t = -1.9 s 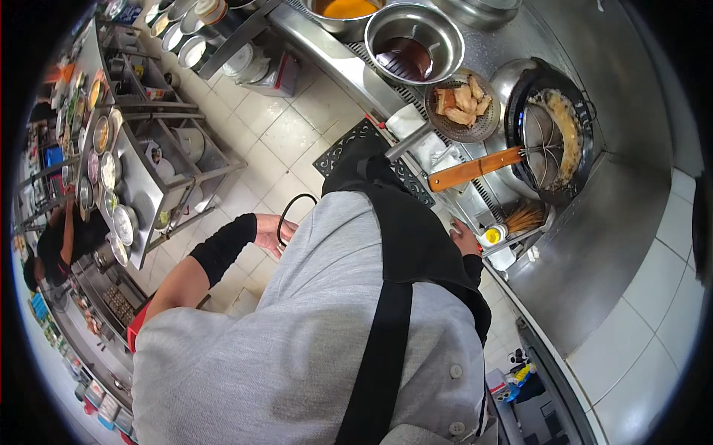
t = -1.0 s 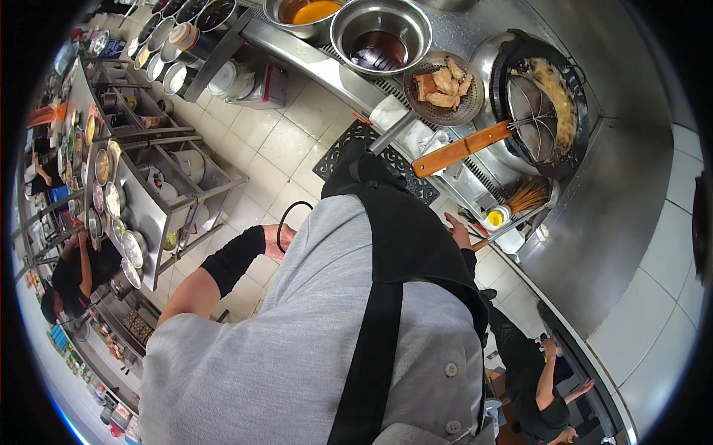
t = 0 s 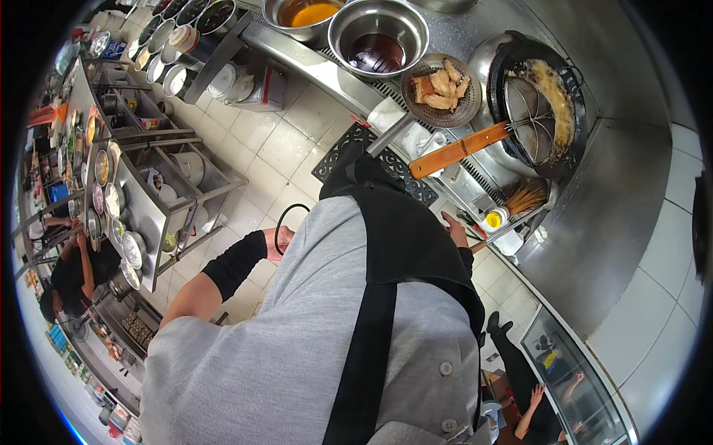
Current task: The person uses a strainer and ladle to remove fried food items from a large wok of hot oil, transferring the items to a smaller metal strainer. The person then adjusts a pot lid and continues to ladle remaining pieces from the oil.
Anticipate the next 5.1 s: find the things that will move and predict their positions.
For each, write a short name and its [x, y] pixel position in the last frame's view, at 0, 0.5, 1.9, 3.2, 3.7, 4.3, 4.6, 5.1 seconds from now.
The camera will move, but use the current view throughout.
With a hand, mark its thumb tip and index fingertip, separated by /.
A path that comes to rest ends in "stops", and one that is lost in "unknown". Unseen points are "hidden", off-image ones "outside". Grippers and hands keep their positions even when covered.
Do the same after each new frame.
mesh strainer with wooden handle: [501, 130] [501, 130] [501, 130] [501, 130] [501, 130] [501, 130] [501, 130] [491, 117]
left hand: [302, 243]/[310, 245] [299, 237]/[306, 240] [301, 240]/[307, 245] [496, 88]/[530, 60] [587, 119]/[601, 144] [575, 116]/[565, 148] [577, 182]/[571, 193] [413, 150]/[455, 129]
right hand: [438, 220]/[442, 207] [437, 220]/[441, 207] [436, 221]/[439, 207] [523, 206]/[531, 189] [559, 158]/[551, 148] [546, 229]/[552, 218] [513, 216]/[534, 194] [470, 227]/[469, 233]

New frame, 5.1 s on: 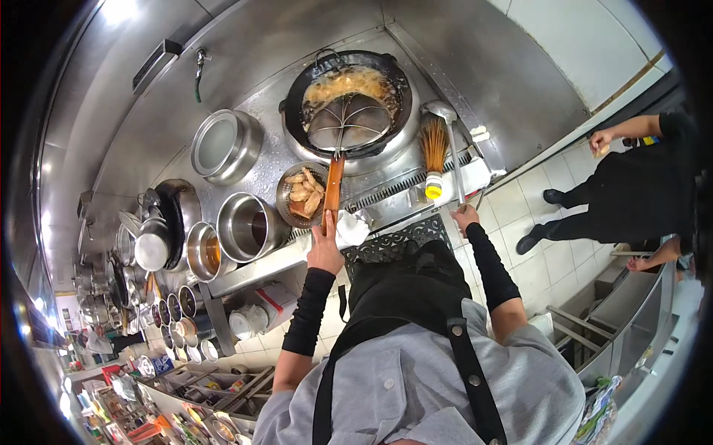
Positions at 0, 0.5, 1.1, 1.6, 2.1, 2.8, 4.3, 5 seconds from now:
mesh strainer with wooden handle: [338, 162] [329, 161] [326, 144] [330, 151] [271, 149] [262, 160] [288, 167] [263, 154]
long metal ladle: [456, 159] [431, 128] [413, 118] [412, 105] [355, 116] [302, 133] [336, 129] [338, 116]
left hand: [336, 246]/[327, 207] [313, 236]/[310, 200] [316, 213]/[320, 184] [315, 226]/[325, 202] [303, 248]/[301, 222] [301, 248]/[298, 225] [328, 256]/[326, 233] [325, 258]/[317, 232]
right hand: [452, 207]/[460, 208] [439, 187]/[441, 163] [430, 155]/[429, 143] [430, 176]/[434, 157] [386, 172]/[380, 139] [318, 153]/[314, 151] [362, 162]/[357, 156] [359, 145]/[354, 130]

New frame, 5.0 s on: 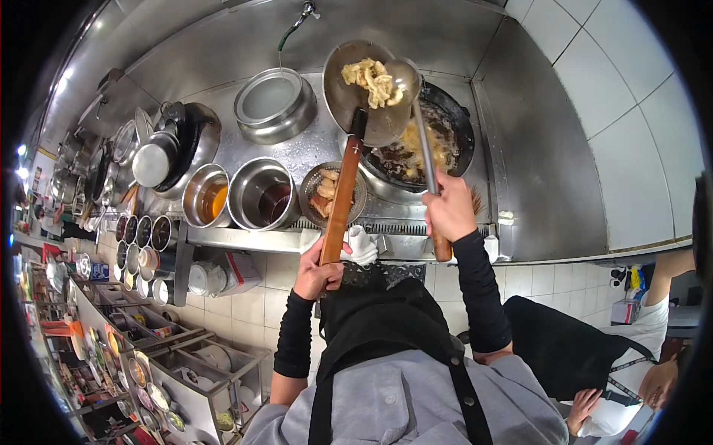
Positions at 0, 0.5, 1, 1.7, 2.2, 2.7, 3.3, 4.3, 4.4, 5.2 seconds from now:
mesh strainer with wooden handle: [354, 145] [346, 159] [288, 146] [253, 227] [235, 276] [183, 335] hidden hidden hidden [256, 245]
long metal ladle: [424, 148] [412, 156] [474, 175] [400, 172] [274, 183] [143, 342] [105, 364] [106, 350] [107, 348] [260, 211]
left hand: [341, 265]/[344, 237] [336, 265]/[338, 240] [277, 181]/[282, 178] [274, 331]/[270, 313] [269, 318]/[264, 310] [203, 377]/[218, 373] [208, 415]/[212, 414] [163, 402]/[162, 397] [159, 398]/[157, 392] [277, 298]/[283, 289]
right hand: [429, 184]/[430, 168] [437, 186]/[423, 175] [487, 225]/[480, 216] [428, 208]/[415, 197] [327, 211]/[308, 196] [167, 337]/[162, 334] [110, 351]/[112, 351] [116, 343]/[118, 342] [120, 343]/[122, 342] [280, 270]/[282, 239]

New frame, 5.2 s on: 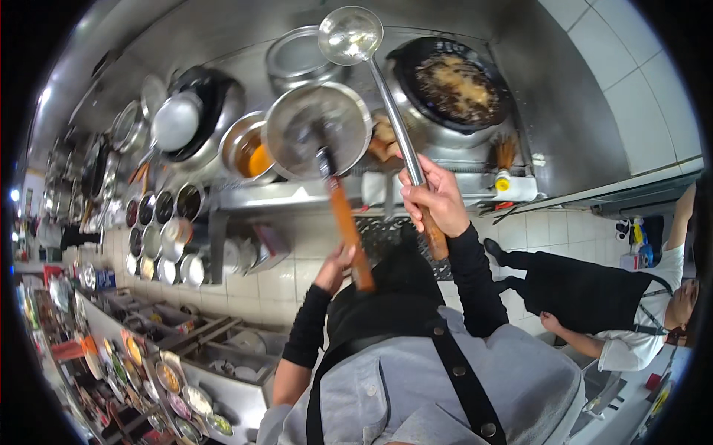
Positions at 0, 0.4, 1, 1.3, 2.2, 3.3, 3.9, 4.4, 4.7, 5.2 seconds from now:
mesh strainer with wooden handle: [332, 184] [368, 115] [432, 51] [428, 60] [435, 123] [437, 107] stops
long metal ladle: [393, 117] [527, 103] [523, 93] [519, 90] [529, 175] stops
left hand: [350, 245]/[349, 238] [372, 242]/[351, 213] [412, 101]/[416, 75] [406, 109]/[412, 82] [440, 149]/[440, 140] [504, 237]/[505, 234] [513, 244]/[520, 244] [527, 245]/[535, 239] [527, 249]/[535, 245] [423, 257]/[436, 237]
right hand: [408, 185]/[402, 154] [517, 158]/[518, 138] [516, 130]/[513, 123] [518, 130]/[517, 118] [514, 217]/[522, 206] [526, 254]/[525, 250] [528, 254]/[528, 252] [525, 252]/[527, 253] [521, 256]/[523, 253] [540, 208]/[534, 204]

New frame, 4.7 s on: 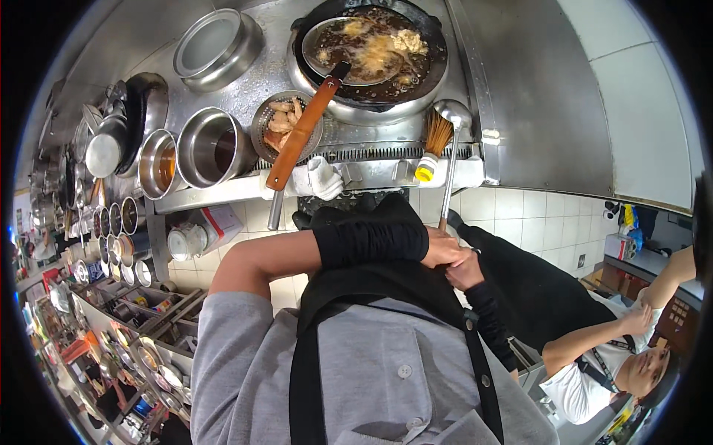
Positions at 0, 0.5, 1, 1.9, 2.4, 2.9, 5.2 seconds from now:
left hand: [441, 261]/[453, 256] [304, 269]/[317, 248] [295, 267]/[309, 272] [326, 285]/[331, 282] [318, 285]/[314, 275] [325, 282]/[329, 283] [214, 90]/[218, 83]
right hand: [442, 261]/[445, 257] [463, 213]/[460, 203] [287, 270]/[268, 263] [323, 263]/[322, 261] [326, 282]/[328, 268] [328, 283]/[329, 274] [382, 160]/[378, 149]

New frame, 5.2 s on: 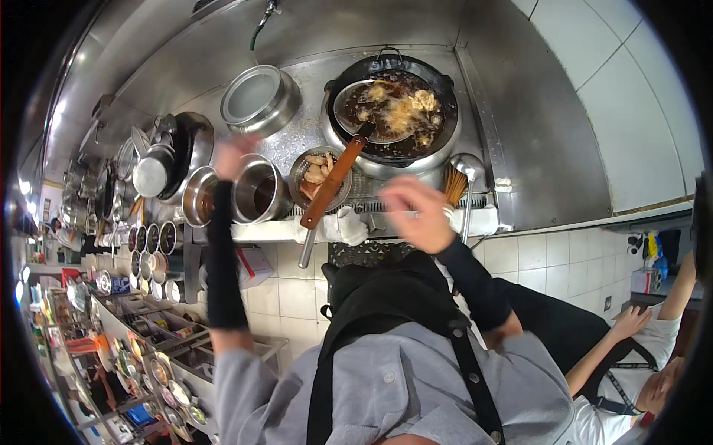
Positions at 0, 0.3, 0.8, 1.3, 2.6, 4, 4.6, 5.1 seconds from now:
mesh strainer with wooden handle: [356, 144] [359, 144] [338, 120] [361, 144] [362, 133] [275, 173] [255, 224] [246, 234]
long metal ladle: [468, 209] [462, 212] [464, 139] [454, 121] [424, 139] [438, 142] [417, 130] [441, 151]
left hand: [250, 141]/[254, 135] [341, 207]/[346, 195] [328, 200]/[328, 176] [333, 208]/[338, 185] [360, 225]/[357, 199] [309, 272]/[295, 240] [289, 302]/[273, 286] [304, 262]/[294, 247]
right hand: [395, 207]/[390, 198] [446, 260]/[454, 260] [467, 202]/[469, 192] [477, 156]/[479, 159] [439, 198]/[439, 181] [462, 192]/[462, 194] [442, 169]/[443, 173] [445, 198]/[439, 186]

